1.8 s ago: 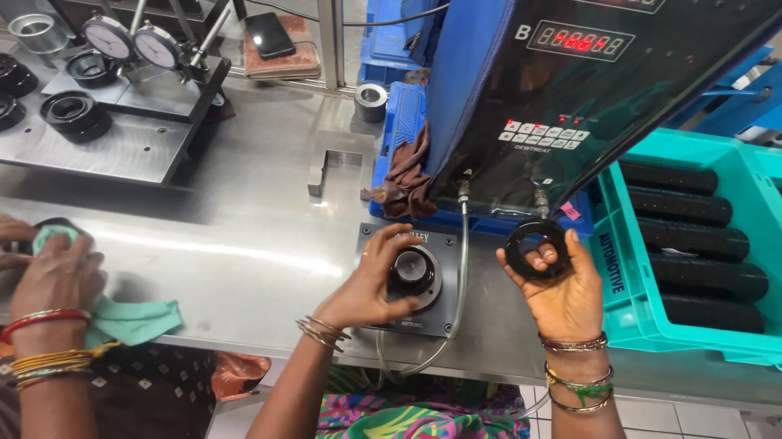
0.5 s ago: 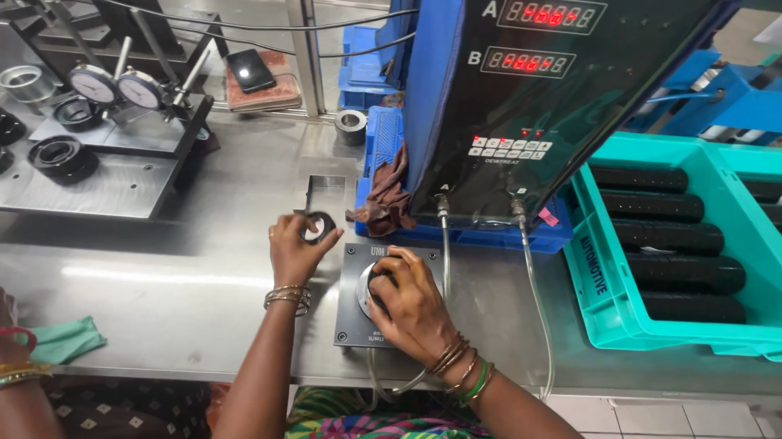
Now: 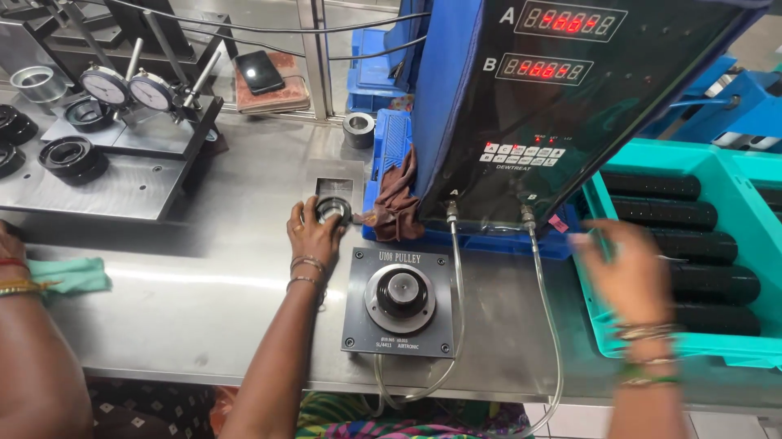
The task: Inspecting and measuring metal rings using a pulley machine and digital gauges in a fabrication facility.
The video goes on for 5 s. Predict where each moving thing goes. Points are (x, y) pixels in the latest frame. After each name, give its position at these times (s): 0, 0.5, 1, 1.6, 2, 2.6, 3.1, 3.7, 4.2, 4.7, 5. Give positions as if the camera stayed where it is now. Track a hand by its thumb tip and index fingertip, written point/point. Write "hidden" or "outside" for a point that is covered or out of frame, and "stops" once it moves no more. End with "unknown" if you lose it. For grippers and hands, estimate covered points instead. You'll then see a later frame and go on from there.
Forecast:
black metal ring: (332, 212) (317, 244) (200, 255) stops
black metal ring: (402, 293) (402, 293) (410, 284) (375, 236) (319, 241) (327, 229) (123, 274) stops
black metal ring: hidden hidden hidden (491, 268) (380, 279) (385, 286) (379, 295) (398, 291) (402, 286) (385, 252) (313, 243)
black metal ring: hidden hidden hidden (492, 258) (399, 270) (411, 268) (471, 258) (498, 269) (486, 261) (443, 272) (396, 280)
black metal ring: hidden hidden hidden (506, 255) (403, 264) (417, 263) (491, 248) (516, 260) (504, 254) (458, 271) (402, 272)
left hand: (343, 231)/(339, 221) (335, 253)/(317, 243) (430, 314)/(410, 257) (405, 255)/(374, 230) (345, 252)/(328, 238) (350, 240)/(330, 231) (431, 304)/(414, 261) (413, 314)/(404, 261) (425, 318)/(407, 251) (414, 272)/(377, 229) (341, 247)/(313, 240)
right hand: (573, 239)/(593, 227) (694, 287)/(747, 290) (715, 292)/(738, 286) (470, 275)/(491, 249) (394, 310)/(371, 299) (391, 310)/(381, 294) (476, 255)/(484, 240) (509, 260)/(516, 250) (496, 258)/(499, 248) (440, 275)/(444, 261) (394, 311)/(368, 297)

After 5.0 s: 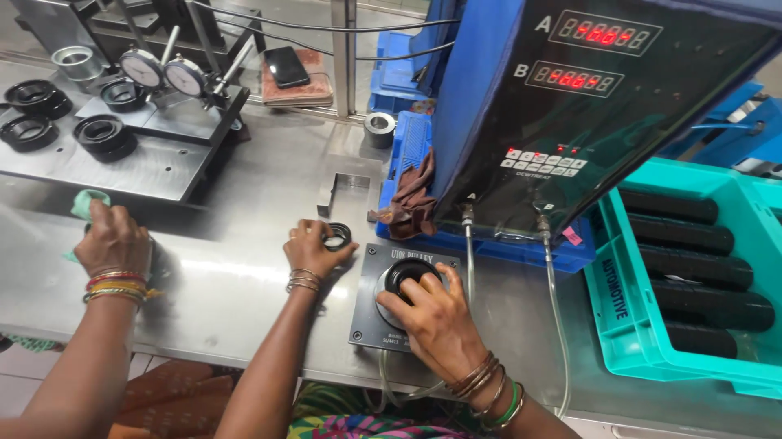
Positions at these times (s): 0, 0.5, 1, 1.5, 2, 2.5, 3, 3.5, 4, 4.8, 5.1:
black metal ring: (334, 237) (343, 199) (229, 241) stops
black metal ring: (409, 282) (416, 290) (416, 290) (423, 289) (346, 226) (357, 205) (289, 233) (269, 226) stops
black metal ring: (414, 276) (457, 273) (504, 270) (510, 273) (411, 285) (410, 291) (410, 291) (411, 293) (420, 292) (356, 235) (362, 200)
black metal ring: hidden hidden hidden hidden hidden hidden hidden (719, 293) (513, 293) (421, 280) (425, 288)
black metal ring: hidden hidden hidden hidden hidden hidden hidden (745, 300) (531, 292) (424, 275) (461, 285)
black metal ring: hidden hidden hidden hidden hidden hidden hidden (776, 306) (551, 290) (428, 271) (476, 283)
left hand: (356, 246)/(329, 236) (358, 217)/(350, 206) (393, 261)/(369, 235) (440, 325)/(431, 262) (365, 232)/(341, 232) (361, 226)/(357, 214) (301, 243)/(281, 238) (427, 327)/(417, 261) (436, 323)/(424, 265) (368, 249)/(355, 238) (367, 222)/(363, 210)
right hand: (407, 312)/(383, 295) (437, 282)/(445, 259) (493, 263)/(513, 260) (501, 264)/(521, 262) (394, 297)/(408, 284) (683, 294)/(716, 293) (681, 317)/(710, 323) (769, 292)/outside (524, 292)/(539, 268) (415, 305)/(391, 287) (442, 295)/(453, 269)

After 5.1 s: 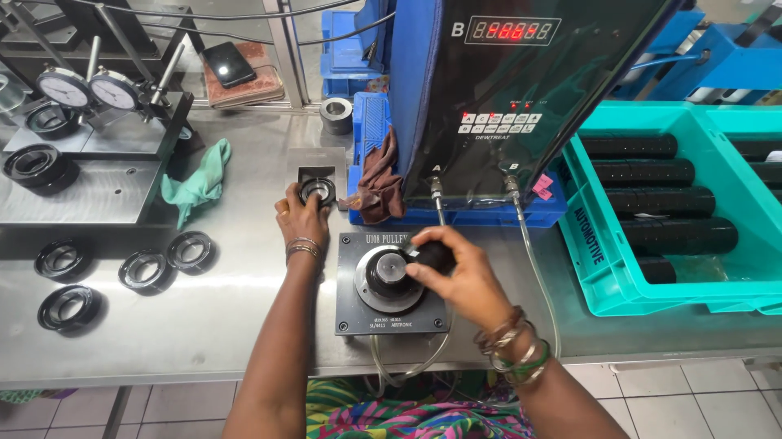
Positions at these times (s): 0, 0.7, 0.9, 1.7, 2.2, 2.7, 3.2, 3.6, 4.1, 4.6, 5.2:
black metal ring: (316, 193) (121, 317) stops
black metal ring: (390, 271) (386, 274) (387, 272) (301, 227) (312, 192) (248, 256) (143, 281) stops
black metal ring: (425, 261) (455, 253) (471, 257) (383, 262) (384, 276) (384, 276) (386, 275) (382, 254) (310, 237) (311, 195) (207, 253)
black metal ring: (439, 256) (474, 249) (489, 254) (385, 254) (413, 262) (458, 253) (470, 255) (432, 257) (377, 277) stops
left hand: (329, 213)/(323, 202) (390, 292)/(360, 248) (398, 309)/(381, 248) (322, 227)/(298, 225) (325, 211)/(318, 202) (275, 270)/(243, 268) (414, 302)/(386, 243) (409, 272)/(378, 232) (329, 245)/(312, 239) (320, 215)/(313, 205) (231, 256)/(205, 264)
right hand: (407, 274)/(414, 247) (458, 253)/(464, 232) (477, 255)/(481, 235) (374, 293)/(365, 279) (399, 275)/(402, 247) (443, 251)/(461, 240) (454, 252)/(470, 241) (419, 254)/(437, 246) (391, 304)/(388, 262) (620, 258)/(651, 258) (684, 214)/(694, 211)

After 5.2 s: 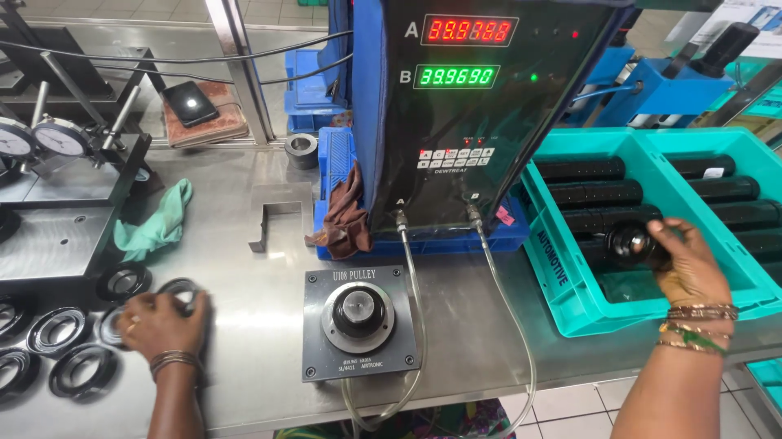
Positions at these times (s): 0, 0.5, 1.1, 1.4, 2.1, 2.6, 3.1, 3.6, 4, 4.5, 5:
black metal ring: (181, 300) (141, 304) stops
black metal ring: (358, 310) (370, 310) (282, 278) (292, 235) (128, 368) stops
black metal ring: (631, 244) (443, 283) (333, 323) (334, 336) (350, 314) (293, 245) (288, 235) (222, 311) (159, 310) stops
black metal ring: (644, 246) (486, 258) (353, 301) (370, 304) (424, 273) (373, 301) (363, 312) (363, 312) (361, 313) (288, 243) (287, 244)
black metal ring: (657, 249) (506, 248) (359, 293) (382, 293) (441, 267) (380, 284) (405, 281) (448, 268) (448, 266) (366, 307) (365, 320)
left hand: (208, 299)/(181, 310) (392, 334)/(367, 288) (305, 282)/(277, 275) (309, 254)/(294, 241) (375, 337)/(340, 289) (330, 248)/(291, 236) (312, 249)/(302, 239) (250, 311)/(219, 311) (388, 339)/(358, 284) (320, 242)/(283, 233) (310, 258)/(299, 248)
right hand: (647, 227)/(656, 223) (483, 260)/(496, 226) (355, 339)/(326, 322) (356, 327)/(359, 294) (411, 276)/(424, 252) (367, 318)/(363, 291) (382, 290)/(383, 273) (431, 271)/(441, 254) (435, 267)/(448, 257) (343, 332)/(356, 312) (592, 255)/(614, 254)

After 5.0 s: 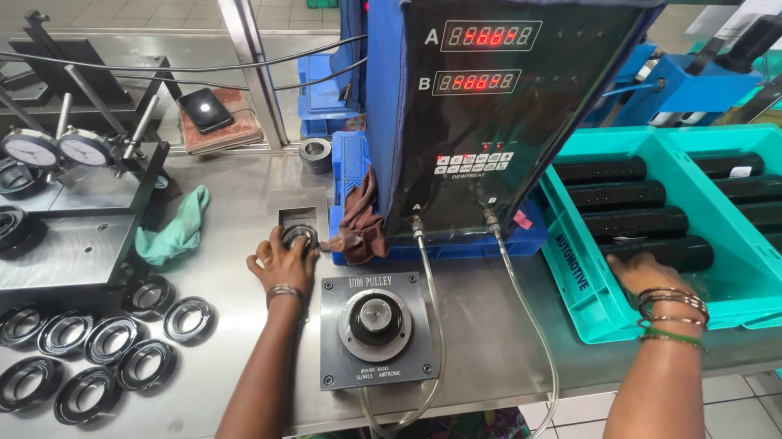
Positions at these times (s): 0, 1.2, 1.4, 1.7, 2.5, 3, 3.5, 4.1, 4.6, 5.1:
black metal ring: (298, 241) (117, 361) stops
black metal ring: (375, 318) (349, 266) (304, 256) (307, 257) (193, 302) (156, 302) stops
black metal ring: hidden (408, 289) (374, 309) (374, 305) (381, 313) (380, 316) (324, 252) (297, 256) (252, 310) (160, 345)
black metal ring: hidden (422, 291) (377, 301) (378, 299) (456, 276) (475, 277) (385, 308) (374, 317) stops
left hand: (320, 256)/(309, 246) (380, 277)/(336, 242) (328, 257)/(295, 249) (330, 266)/(311, 258) (215, 310)/(182, 305) (398, 339)/(386, 287) (358, 259)/(319, 236) (318, 267)/(303, 258) (273, 326)/(240, 318) (328, 317)/(307, 294)
right hand: (608, 255)/(631, 255) (404, 319)/(410, 295) (372, 347)/(351, 333) (368, 345)/(349, 327) (459, 263)/(467, 262) (470, 268)/(485, 264) (369, 325)/(384, 307) (619, 242)/(603, 229) (610, 274)/(630, 258) (609, 281)/(601, 263)

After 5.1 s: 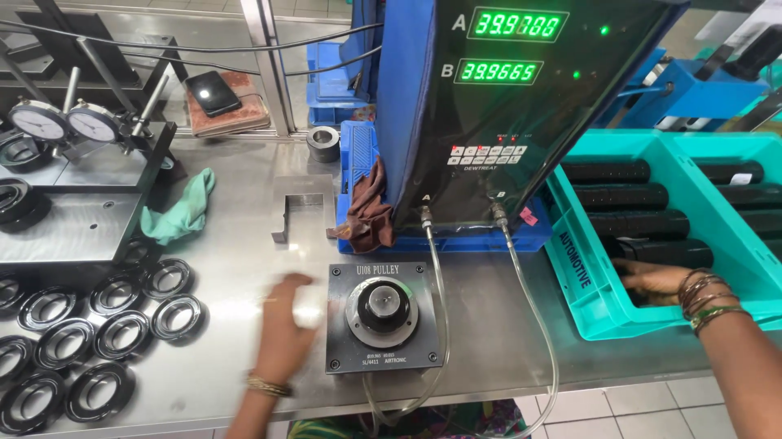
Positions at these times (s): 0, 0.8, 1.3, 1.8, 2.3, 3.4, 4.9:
black metal ring: (382, 305) (299, 250) (304, 223) (229, 288) (199, 289) stops
black metal ring: hidden (449, 276) (377, 291) (381, 301) (384, 306) (307, 220) (224, 316)
black metal ring: hidden (464, 269) (380, 286) (451, 280) (472, 279) (382, 307) (293, 257)
black metal ring: hidden (480, 261) (382, 281) (468, 273) (490, 273) (429, 277) (376, 305)
left hand: (332, 305)/(312, 282) (328, 257)/(299, 247) (319, 240)/(313, 232) (255, 295)/(224, 292) (408, 336)/(382, 283) (321, 238)/(311, 232) (316, 263)/(284, 249)
right hand: (607, 282)/(600, 264) (450, 286)/(459, 251) (366, 328)/(353, 314) (446, 282)/(451, 261) (470, 281)/(478, 257) (420, 288)/(430, 261) (360, 328)/(370, 310)

